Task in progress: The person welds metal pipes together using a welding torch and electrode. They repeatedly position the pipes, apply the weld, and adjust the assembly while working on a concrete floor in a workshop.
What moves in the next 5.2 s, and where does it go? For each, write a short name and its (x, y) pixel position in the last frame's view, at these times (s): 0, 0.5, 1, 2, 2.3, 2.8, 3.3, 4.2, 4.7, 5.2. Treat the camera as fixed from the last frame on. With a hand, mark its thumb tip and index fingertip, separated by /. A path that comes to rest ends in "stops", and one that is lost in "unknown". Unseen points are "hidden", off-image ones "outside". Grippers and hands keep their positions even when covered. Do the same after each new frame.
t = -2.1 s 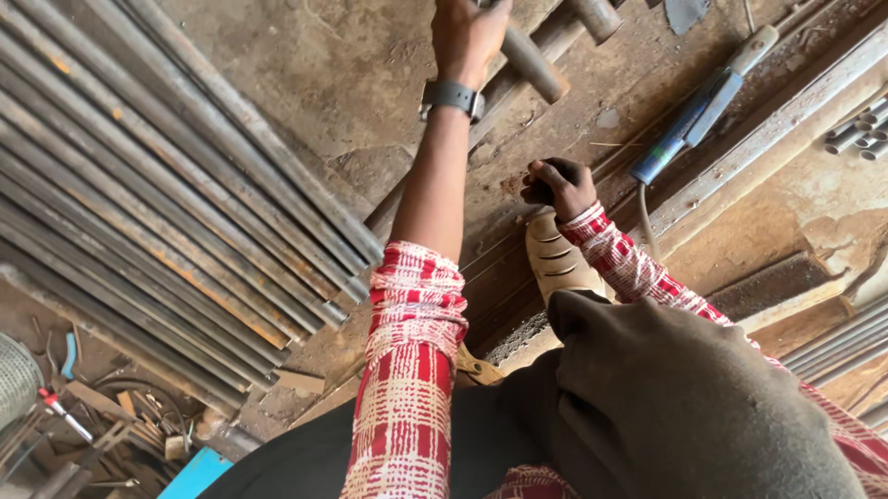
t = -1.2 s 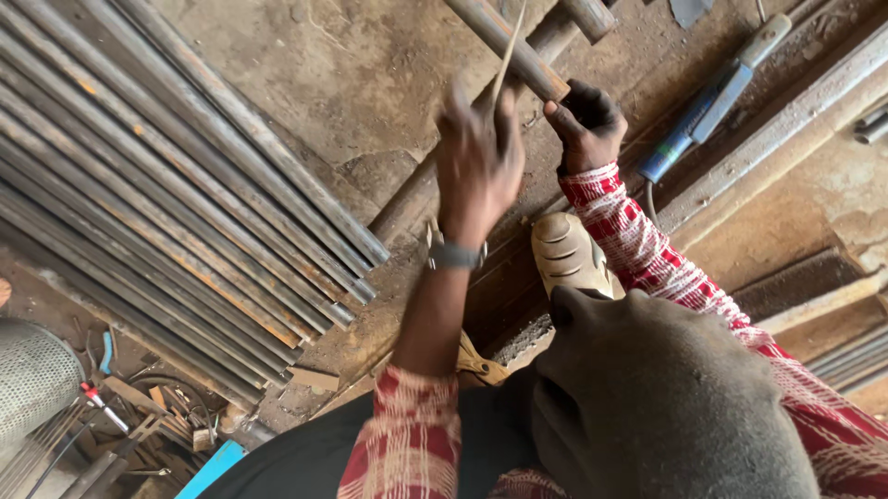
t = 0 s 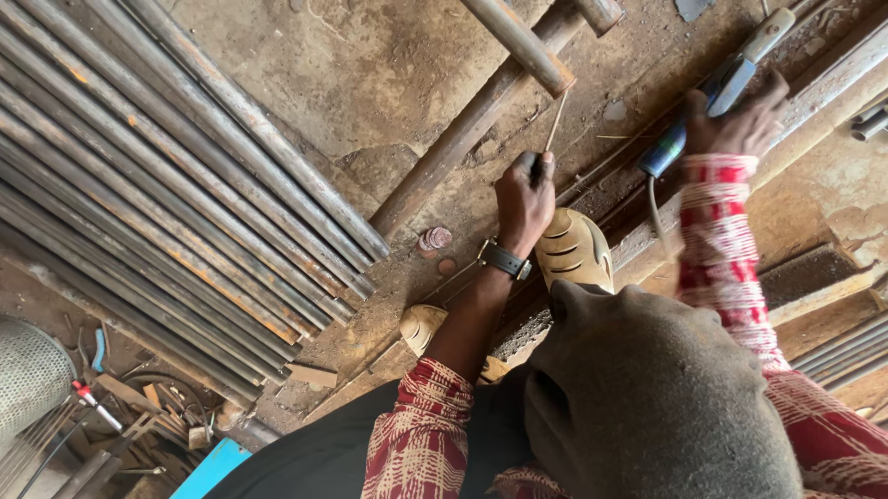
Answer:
rusty steel pipe: (518, 40) (518, 40) (518, 40) (518, 40) (518, 40) (518, 40) (518, 40) (518, 40) (534, 34) (548, 28)
blue welding electrode holder: (721, 91) (795, 175) (850, 333) (798, 337) (798, 338) (797, 332) (806, 335) (819, 334) (791, 336) (775, 327)
thin welding rod: (544, 150) (547, 158) (552, 157) (552, 161) (552, 159) (553, 159) (551, 157) (443, 85) (465, 110) (486, 133)
small round metal cap: (566, 89) (566, 89) (566, 89) (566, 89) (566, 89) (566, 89) (566, 89) (566, 89) (576, 84) (586, 79)
left hand: (544, 155)/(543, 179) (549, 157)/(550, 175) (552, 161)/(557, 178) (553, 161)/(556, 177) (553, 161)/(555, 179) (555, 162)/(555, 172) (553, 156)/(552, 176) outside/(452, 19) unknown
right hand: (693, 80)/(764, 76) (836, 180)/(806, 181) (796, 345)/(836, 315) (808, 359)/(812, 321) (772, 374)/(837, 317) (820, 350)/(794, 323) (794, 353)/(839, 312) (821, 360)/(850, 331) (789, 365)/(841, 323) (763, 357)/(818, 306)

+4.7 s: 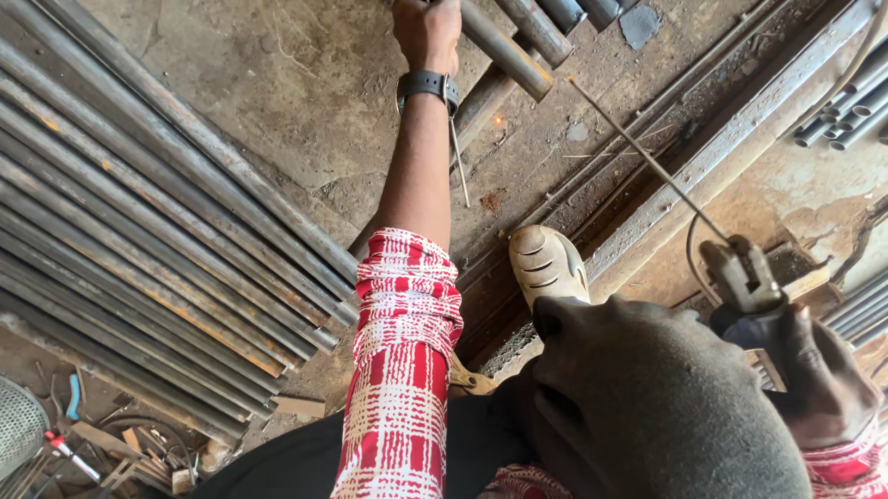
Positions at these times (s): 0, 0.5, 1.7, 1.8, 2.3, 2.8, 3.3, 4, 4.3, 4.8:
rusty steel pipe: (486, 49) (500, 44) (496, 42) (497, 41) (507, 62) stops
gray steel pipe: (222, 141) (222, 141) (222, 141) (222, 141) (222, 141) (222, 141) (340, 216) (433, 125) (467, 84) (465, 61)
blue welding electrode holder: (756, 316) (742, 310) (760, 315) (762, 306) (706, 172) (654, 141) (669, 131) stops
thin welding rod: (435, 125) (456, 146) (456, 149) (456, 149) (319, 158) (223, 262) (277, 257) (401, 75) (413, 44) (449, 151)
small round metal cap: hidden hidden hidden hidden hidden hidden (415, 256) (487, 233) (515, 202) (526, 124)
right hand: (755, 343)/(796, 297) (732, 338)/(774, 284) (758, 328)/(780, 293) (783, 313)/(794, 282) (668, 171)/(681, 167) (599, 157)/(632, 129) (430, 292)/(419, 283) (481, 231)/(474, 222) (514, 201)/(514, 199) (517, 136)/(531, 117)

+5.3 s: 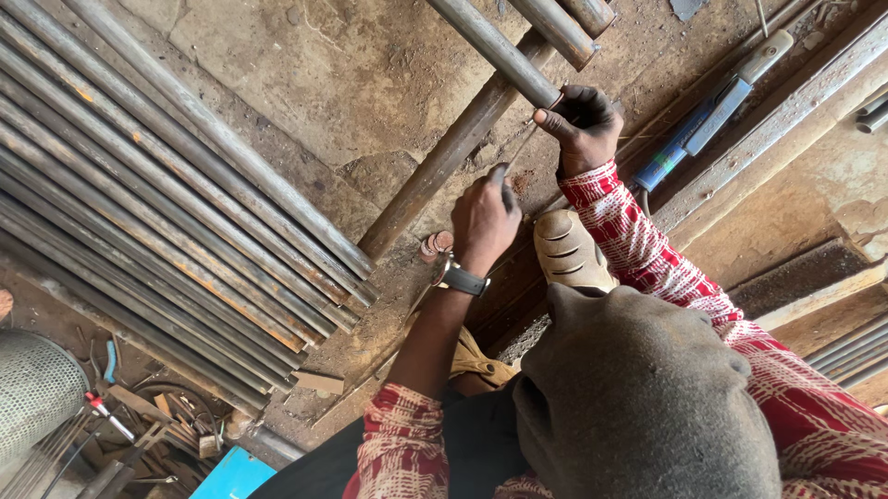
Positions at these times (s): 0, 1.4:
blue welding electrode holder: (713, 112) (732, 125)
thin welding rod: (508, 166) (528, 165)
left hand: (506, 190)/(503, 178) (529, 168)/(535, 176)
right hand: (541, 111)/(560, 91) (766, 113)/(736, 118)

